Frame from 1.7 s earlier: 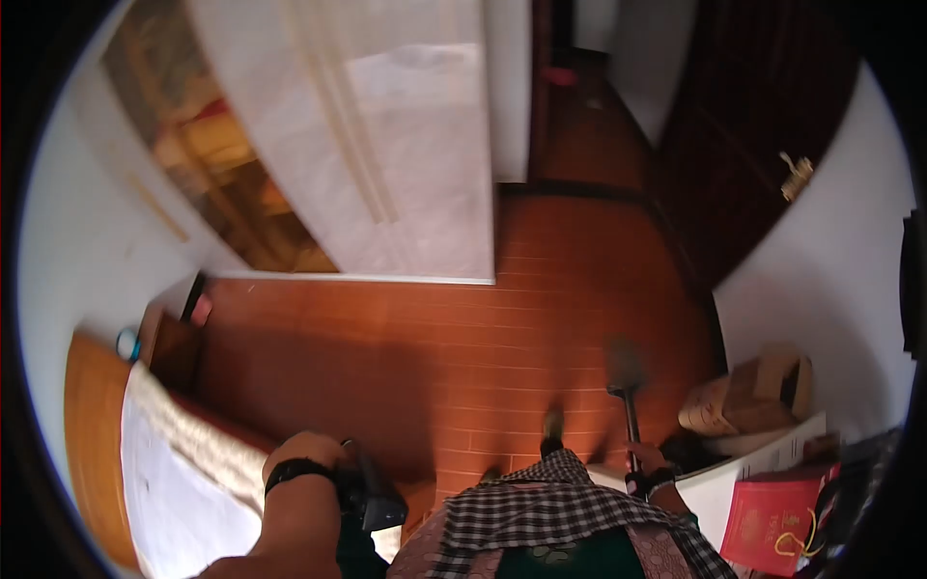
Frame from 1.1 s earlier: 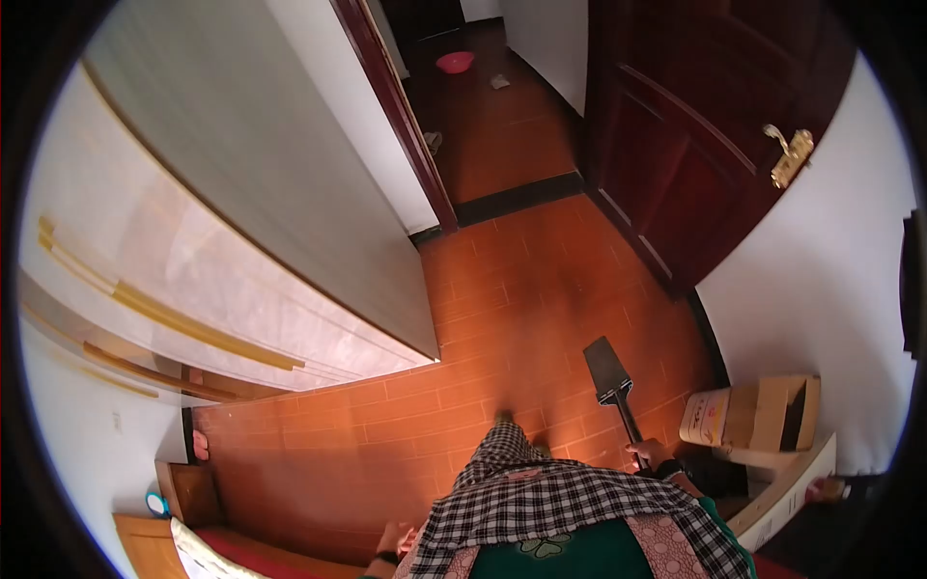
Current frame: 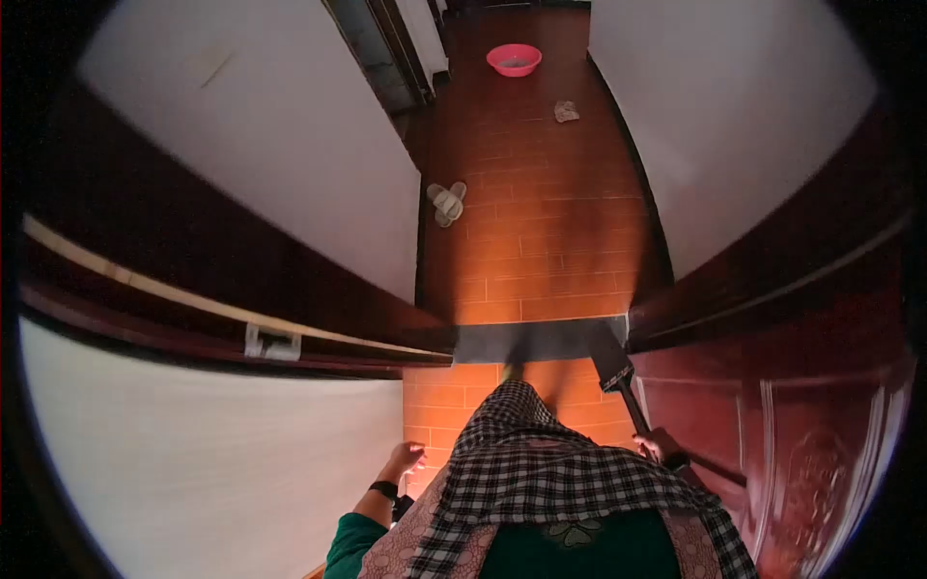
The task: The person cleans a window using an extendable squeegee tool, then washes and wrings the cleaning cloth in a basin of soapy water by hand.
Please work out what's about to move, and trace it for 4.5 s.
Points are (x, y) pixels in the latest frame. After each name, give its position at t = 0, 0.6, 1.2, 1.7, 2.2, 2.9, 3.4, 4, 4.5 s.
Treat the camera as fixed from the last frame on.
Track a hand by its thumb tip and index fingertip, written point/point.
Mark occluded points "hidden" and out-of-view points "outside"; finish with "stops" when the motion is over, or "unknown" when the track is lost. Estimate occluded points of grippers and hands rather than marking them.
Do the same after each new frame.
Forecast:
flat mop with metal handle: (626, 391) (633, 257) (612, 101) (566, 67) (570, 55) (583, 44) (573, 38) stops
left hand: (426, 443)/(428, 443) (469, 189)/(471, 193) (485, 160)/(488, 163) (459, 100)/(460, 107) (468, 63)/(468, 71) (492, 37)/(492, 42) (503, 41)/(504, 45) (518, 60)/(519, 62) (519, 60)/(520, 62)
right hand: (637, 434)/(636, 443) (636, 246)/(637, 255) (618, 90)/(622, 97) (575, 55)/(579, 58) (582, 37)/(586, 39) (586, 20)/(588, 22) (571, 31)/(572, 31) (568, 97)/(578, 100) (548, 82)/(549, 89)

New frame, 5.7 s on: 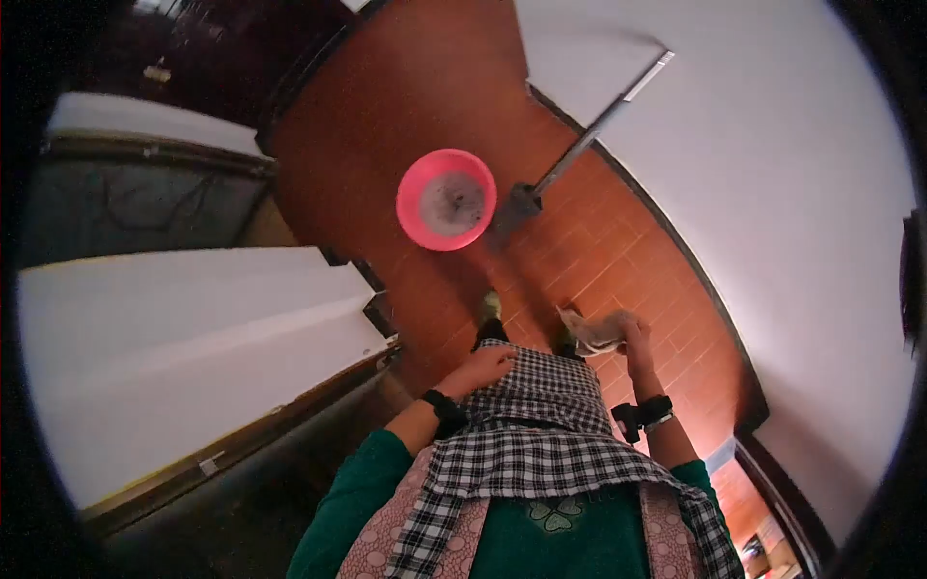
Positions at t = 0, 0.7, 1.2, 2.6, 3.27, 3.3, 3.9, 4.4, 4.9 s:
beige cleaning cloth: (598, 331) (445, 197) (445, 197) (435, 205) (427, 192) (426, 191) (434, 186) (422, 189) (446, 199)
left hand: (509, 355)/(512, 348) (344, 310)/(348, 310) (387, 246)/(389, 243) (424, 188)/(432, 191) (413, 196)/(417, 189) (412, 194)/(416, 187) (410, 185)/(410, 181) (387, 168)/(388, 165) (413, 200)/(415, 209)
right hand: (620, 314)/(613, 312) (394, 244)/(400, 230) (459, 231)/(472, 221) (446, 197)/(451, 198) (419, 201)/(433, 193) (420, 198)/(434, 191) (443, 202)/(451, 200) (468, 211)/(475, 210) (461, 192)/(480, 189)

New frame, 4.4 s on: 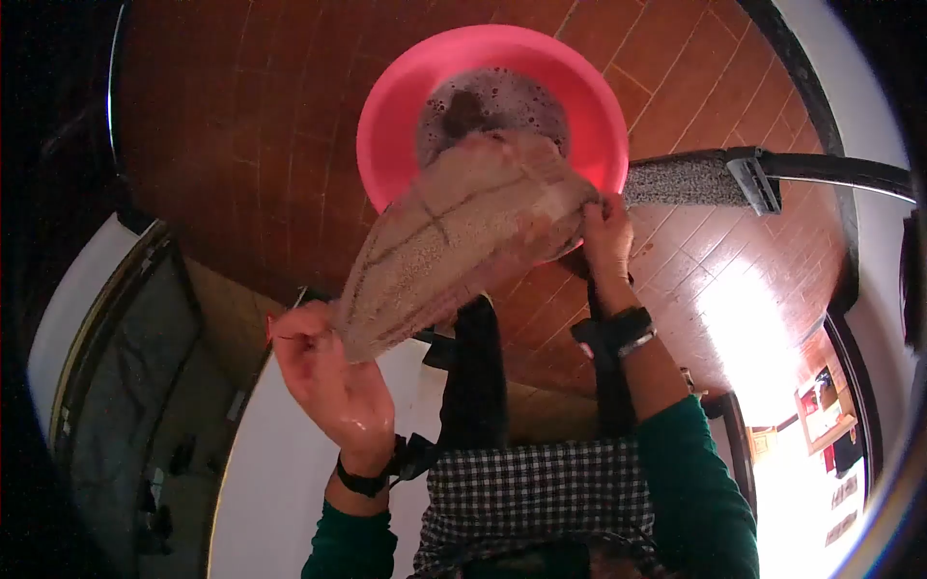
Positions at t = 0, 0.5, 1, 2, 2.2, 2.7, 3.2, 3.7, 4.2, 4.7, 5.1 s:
beige cleaning cloth: (463, 232) (476, 154) (434, 205) (432, 190) (464, 164) (465, 154) (441, 191) (482, 162) (454, 195) (471, 193) (485, 233)
left hand: (338, 326)/(331, 309) (418, 218)/(423, 215) (390, 191)/(427, 176) (394, 165)/(439, 155) (435, 199)/(451, 187) (400, 182)/(413, 185) (437, 194)/(456, 184) (427, 208)/(414, 190) (480, 210)/(472, 172) (452, 187)/(455, 167) (448, 298)/(438, 240)
right hand: (583, 201)/(590, 186) (517, 134)/(551, 107) (400, 264)/(414, 238) (400, 256)/(411, 226) (408, 199)/(426, 180) (492, 147)/(500, 136) (429, 185)/(450, 163) (533, 174)/(537, 142) (419, 244)/(422, 211) (517, 155)/(519, 162) (540, 216)/(506, 210)

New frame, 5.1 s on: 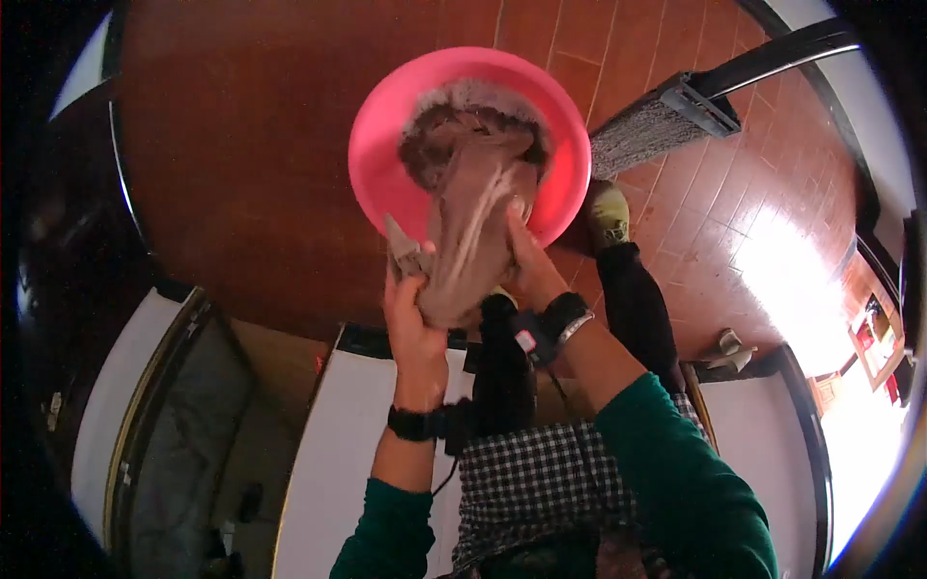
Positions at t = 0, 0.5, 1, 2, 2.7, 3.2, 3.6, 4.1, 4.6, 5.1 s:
beige cleaning cloth: (466, 229) (450, 247) (495, 239) (439, 342) (476, 271) (483, 348) (444, 317) (436, 230) (441, 324) (431, 341)
left hand: (433, 284)/(416, 240) (380, 270)/(349, 213) (456, 273)/(481, 258) (407, 451)/(429, 413) (449, 315)/(484, 294) (442, 409)/(514, 368) (486, 348)/(470, 304) (480, 257)/(405, 212) (405, 352)/(463, 326) (471, 363)/(475, 342)
right hand: (515, 203)/(490, 207) (507, 204)/(508, 203) (475, 306)/(491, 288) (439, 196)/(440, 187) (473, 402)/(477, 340) (541, 252)/(446, 236) (423, 282)/(417, 217) (432, 220)/(457, 172) (483, 202)/(450, 191) (371, 314)/(371, 282)

